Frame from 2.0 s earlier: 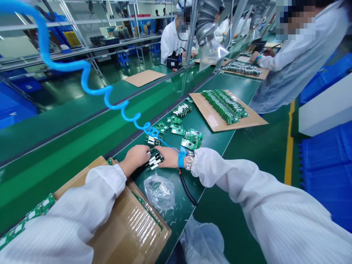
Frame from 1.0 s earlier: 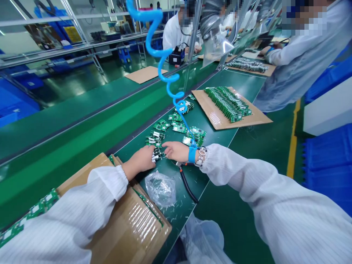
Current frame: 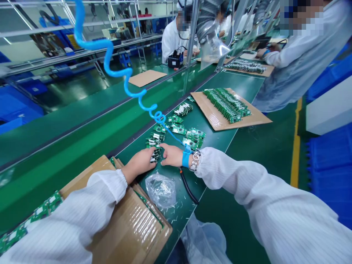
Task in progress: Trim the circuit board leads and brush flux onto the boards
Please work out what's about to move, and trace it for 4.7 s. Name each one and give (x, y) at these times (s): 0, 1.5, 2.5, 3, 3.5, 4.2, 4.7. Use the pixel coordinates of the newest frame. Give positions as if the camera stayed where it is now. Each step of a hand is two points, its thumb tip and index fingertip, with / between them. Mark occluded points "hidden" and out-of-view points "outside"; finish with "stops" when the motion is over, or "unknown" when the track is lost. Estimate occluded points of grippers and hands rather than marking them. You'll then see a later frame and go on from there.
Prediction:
stack of green circuit boards: (157, 154) outside outside hidden hidden outside (135, 263)
black and orange cutting pliers: (186, 185) (186, 185) (186, 185) (183, 176) outside outside (168, 246)
left hand: (157, 161)/(157, 152) outside/(102, 262) outside/(93, 263) unknown
right hand: (162, 164)/(157, 148) outside (188, 184)/(186, 155) (186, 190)/(185, 161) outside/(183, 230) (186, 248)/(163, 224) (183, 231)/(165, 209)

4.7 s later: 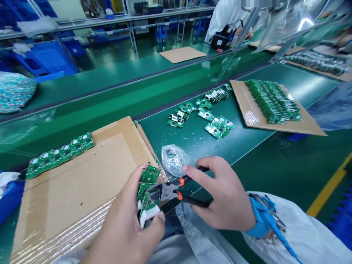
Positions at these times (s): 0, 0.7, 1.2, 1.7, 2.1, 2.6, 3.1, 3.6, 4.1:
stack of green circuit boards: (149, 195) (158, 187) (168, 184) (163, 203) (161, 208) (161, 211) (163, 207) (167, 210) (165, 218)
black and orange cutting pliers: (184, 191) (190, 180) (208, 173) (201, 184) (199, 189) (192, 193) (190, 192) (195, 193) (201, 194)
left hand: (165, 206)/(147, 166) (171, 196)/(168, 164) (176, 198)/(182, 173) (163, 211)/(163, 169) (160, 220)/(157, 175) (162, 224)/(155, 176) (167, 218)/(154, 176) (174, 219)/(173, 183) (165, 230)/(160, 180)
right hand: (192, 193)/(183, 167) (198, 185)/(186, 169) (208, 189)/(198, 163) (208, 191)/(198, 170) (207, 192)/(197, 175) (202, 192)/(191, 178) (200, 193)/(191, 178) (205, 200)/(194, 179) (210, 196)/(200, 179)

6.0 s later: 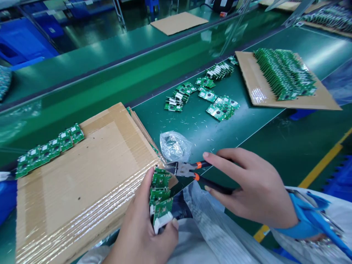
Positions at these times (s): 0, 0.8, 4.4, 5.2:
stack of green circuit boards: (161, 199) (163, 206) outside outside
black and orange cutting pliers: (200, 172) (192, 174) hidden hidden
left hand: (167, 211)/(149, 169) (168, 219)/(150, 171) outside/(64, 222) outside/(66, 213)
right hand: (207, 177)/(201, 155) (204, 175)/(196, 159) (82, 130)/(82, 128) (33, 249)/(38, 247)

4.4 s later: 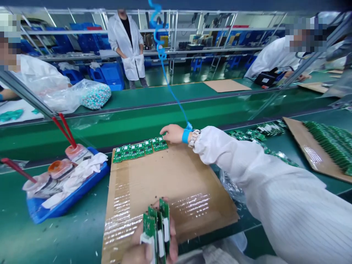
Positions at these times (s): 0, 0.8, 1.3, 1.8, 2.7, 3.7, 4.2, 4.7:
stack of green circuit boards: (156, 231) (166, 250) (161, 230) (156, 232) (181, 262) hidden hidden (228, 232)
black and orange cutting pliers: hidden hidden hidden hidden hidden (268, 180) (287, 181) outside
small green circuit board: hidden (188, 229) (170, 142) (169, 142) (170, 138) stops
left hand: (148, 249)/(162, 208) outside/(178, 199) (153, 249)/(168, 197) (145, 246)/(159, 192) outside/(184, 199) unknown
right hand: (163, 141)/(159, 139) (193, 211)/(194, 212) (168, 136)/(167, 137) (167, 141)/(165, 141) (206, 260)/(212, 246) (261, 194)/(265, 167) (277, 186)/(275, 184) outside

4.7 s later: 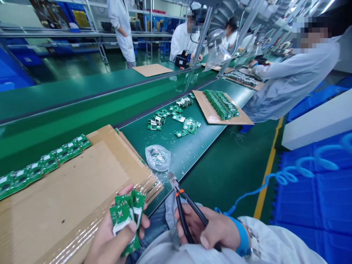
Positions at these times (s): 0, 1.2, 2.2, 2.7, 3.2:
stack of green circuit boards: (128, 219) hidden (149, 209) (122, 240) outside
black and orange cutting pliers: (186, 209) (173, 183) (185, 153) (172, 148) (154, 153)
right hand: (205, 249)/(176, 220) (187, 188)/(175, 167) (190, 167)/(191, 148) (172, 154)/(174, 138) (107, 227)/(106, 232)

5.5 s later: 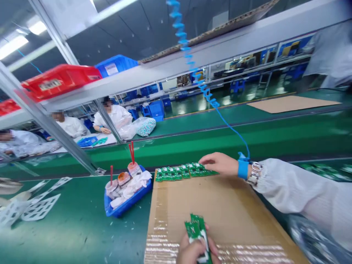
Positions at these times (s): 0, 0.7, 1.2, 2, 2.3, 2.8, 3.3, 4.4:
stack of green circuit boards: (198, 236) (224, 262) hidden hidden hidden hidden hidden hidden
small green circuit board: (211, 169) (215, 163) stops
small green circuit board: hidden (231, 254) (243, 223) (220, 164) stops
small green circuit board: hidden hidden (209, 243) (211, 243) (212, 245) (214, 243) (232, 254) (229, 160)
left hand: (204, 234)/(206, 226) (230, 261)/outside (212, 225)/(210, 216) (220, 228)/(219, 226) (222, 229)/(220, 226) (227, 232)/(222, 225) (236, 243)/(238, 244) (236, 250)/(226, 239)
right hand: (204, 166)/(197, 165) (232, 239)/(228, 240) (244, 211)/(244, 209) (213, 156)/(214, 156) (213, 156)/(214, 155) (220, 165)/(214, 161) (233, 248)/(229, 235) (221, 151)/(222, 151)

